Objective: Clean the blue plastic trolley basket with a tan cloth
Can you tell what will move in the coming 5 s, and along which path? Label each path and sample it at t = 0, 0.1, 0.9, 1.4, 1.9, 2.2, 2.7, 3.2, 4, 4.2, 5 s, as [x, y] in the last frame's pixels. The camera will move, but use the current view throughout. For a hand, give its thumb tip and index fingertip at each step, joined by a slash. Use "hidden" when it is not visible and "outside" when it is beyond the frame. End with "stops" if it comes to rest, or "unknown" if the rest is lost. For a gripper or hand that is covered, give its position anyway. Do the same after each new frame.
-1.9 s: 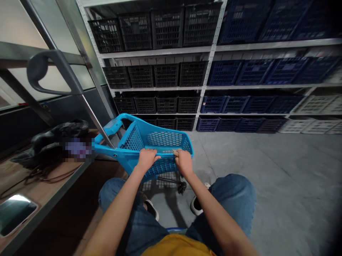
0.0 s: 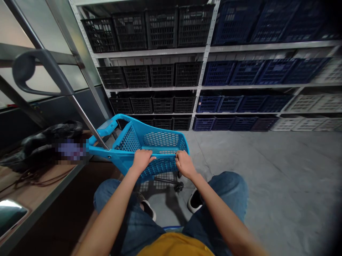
tan cloth: [177, 157] [170, 155] [160, 157] [170, 153] [164, 155] [184, 154] [169, 165] [179, 169] [175, 157] [173, 163] [173, 167]
right hand: [177, 159]/[175, 157] [171, 158]/[168, 154] [169, 157]/[167, 154] [177, 153]/[173, 151] [171, 156]/[167, 154] [187, 157]/[184, 154] [170, 165]/[168, 164] [182, 167]/[180, 167] [180, 160]/[178, 158] [178, 166]/[176, 163] [176, 168]/[173, 168]

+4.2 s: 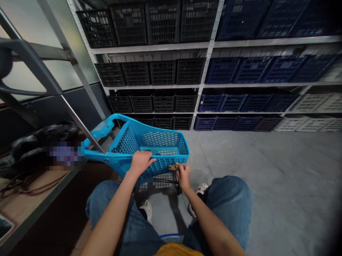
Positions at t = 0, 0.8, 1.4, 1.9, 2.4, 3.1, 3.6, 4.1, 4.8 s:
tan cloth: [174, 167] [174, 172] [170, 168] [167, 171] [164, 174] [160, 160] [163, 160] [159, 165] [160, 169]
right hand: [179, 170]/[177, 168] [177, 173]/[174, 173] [173, 170]/[170, 169] [169, 173]/[166, 172] [167, 176]/[164, 173] [164, 167]/[160, 162] [165, 166]/[161, 162] [163, 170]/[159, 166] [164, 172]/[160, 169]

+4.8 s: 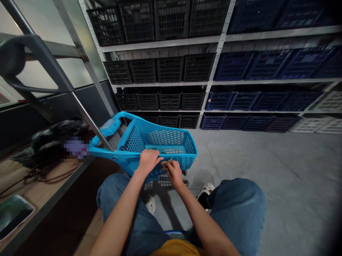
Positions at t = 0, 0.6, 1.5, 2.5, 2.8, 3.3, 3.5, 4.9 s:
blue plastic shopping trolley: [151, 145] [150, 144] [151, 144] [151, 144] [151, 145] [152, 145] [151, 144] [161, 143]
tan cloth: [166, 166] [177, 163] [168, 163] [183, 154] [184, 172] [171, 163] [193, 153] [177, 145]
left hand: [162, 158]/[158, 155] [162, 158]/[157, 155] [163, 158]/[157, 156] [163, 158]/[157, 156] [163, 159]/[157, 156] [163, 159]/[158, 156] [163, 159]/[158, 156] [150, 150]/[150, 145]
right hand: [169, 169]/[165, 166] [175, 171]/[172, 168] [173, 167]/[171, 164] [186, 158]/[184, 154] [187, 171]/[186, 170] [175, 167]/[172, 162] [195, 156]/[193, 152] [176, 145]/[174, 143]

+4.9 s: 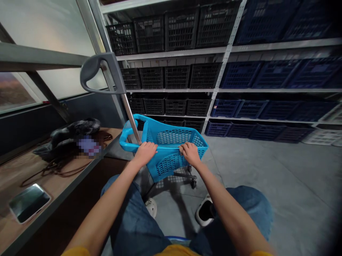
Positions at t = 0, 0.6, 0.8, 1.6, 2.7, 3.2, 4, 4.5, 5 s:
blue plastic shopping trolley: [167, 146] [163, 141] [163, 140] [173, 145] [183, 148] stops
tan cloth: [182, 149] [177, 145] [166, 144] [184, 151] [188, 153] [180, 153] [166, 147] [178, 151] [180, 152]
left hand: [156, 152]/[156, 147] [153, 148]/[152, 143] [154, 147]/[153, 143] [160, 150]/[160, 145] [154, 147]/[149, 140] [157, 149]/[152, 143] [157, 150]/[153, 143] [155, 153]/[154, 150] [159, 154]/[156, 150]
right hand: [181, 149]/[180, 147] [176, 145]/[177, 145] [167, 143]/[168, 144] [184, 151]/[183, 149] [187, 153]/[186, 150] [179, 153]/[176, 149] [167, 149]/[166, 145] [177, 152]/[177, 150] [179, 152]/[177, 150]

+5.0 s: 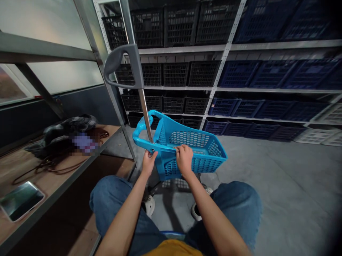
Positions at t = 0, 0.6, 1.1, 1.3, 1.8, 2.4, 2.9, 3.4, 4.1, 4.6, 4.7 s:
tan cloth: [177, 149] [192, 153] [165, 153] [161, 152] [166, 150] [162, 148] [164, 149] [167, 149] [162, 146] [161, 146] [159, 147]
right hand: [176, 149]/[174, 148] [195, 158]/[195, 153] [166, 159]/[163, 154] [162, 156]/[161, 148] [170, 154]/[166, 146] [169, 151]/[162, 146] [165, 149]/[162, 147] [167, 149]/[164, 147] [163, 147]/[161, 147] [162, 146]/[161, 147] [160, 148]/[159, 146]

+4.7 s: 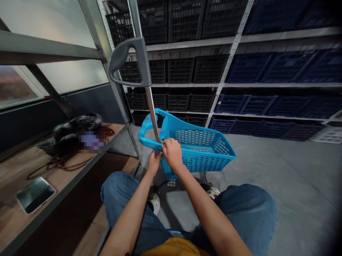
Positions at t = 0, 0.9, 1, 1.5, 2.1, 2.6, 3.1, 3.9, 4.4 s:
tan cloth: [164, 145] [191, 151] [202, 153] [169, 150] [173, 163] [169, 156] [170, 156] [191, 158] [177, 157]
right hand: [165, 146]/[164, 144] [193, 154]/[191, 149] [202, 155]/[201, 150] [173, 157]/[170, 150] [171, 170]/[170, 163] [172, 160]/[169, 154] [172, 161]/[169, 156] [194, 161]/[193, 157] [183, 161]/[180, 155]

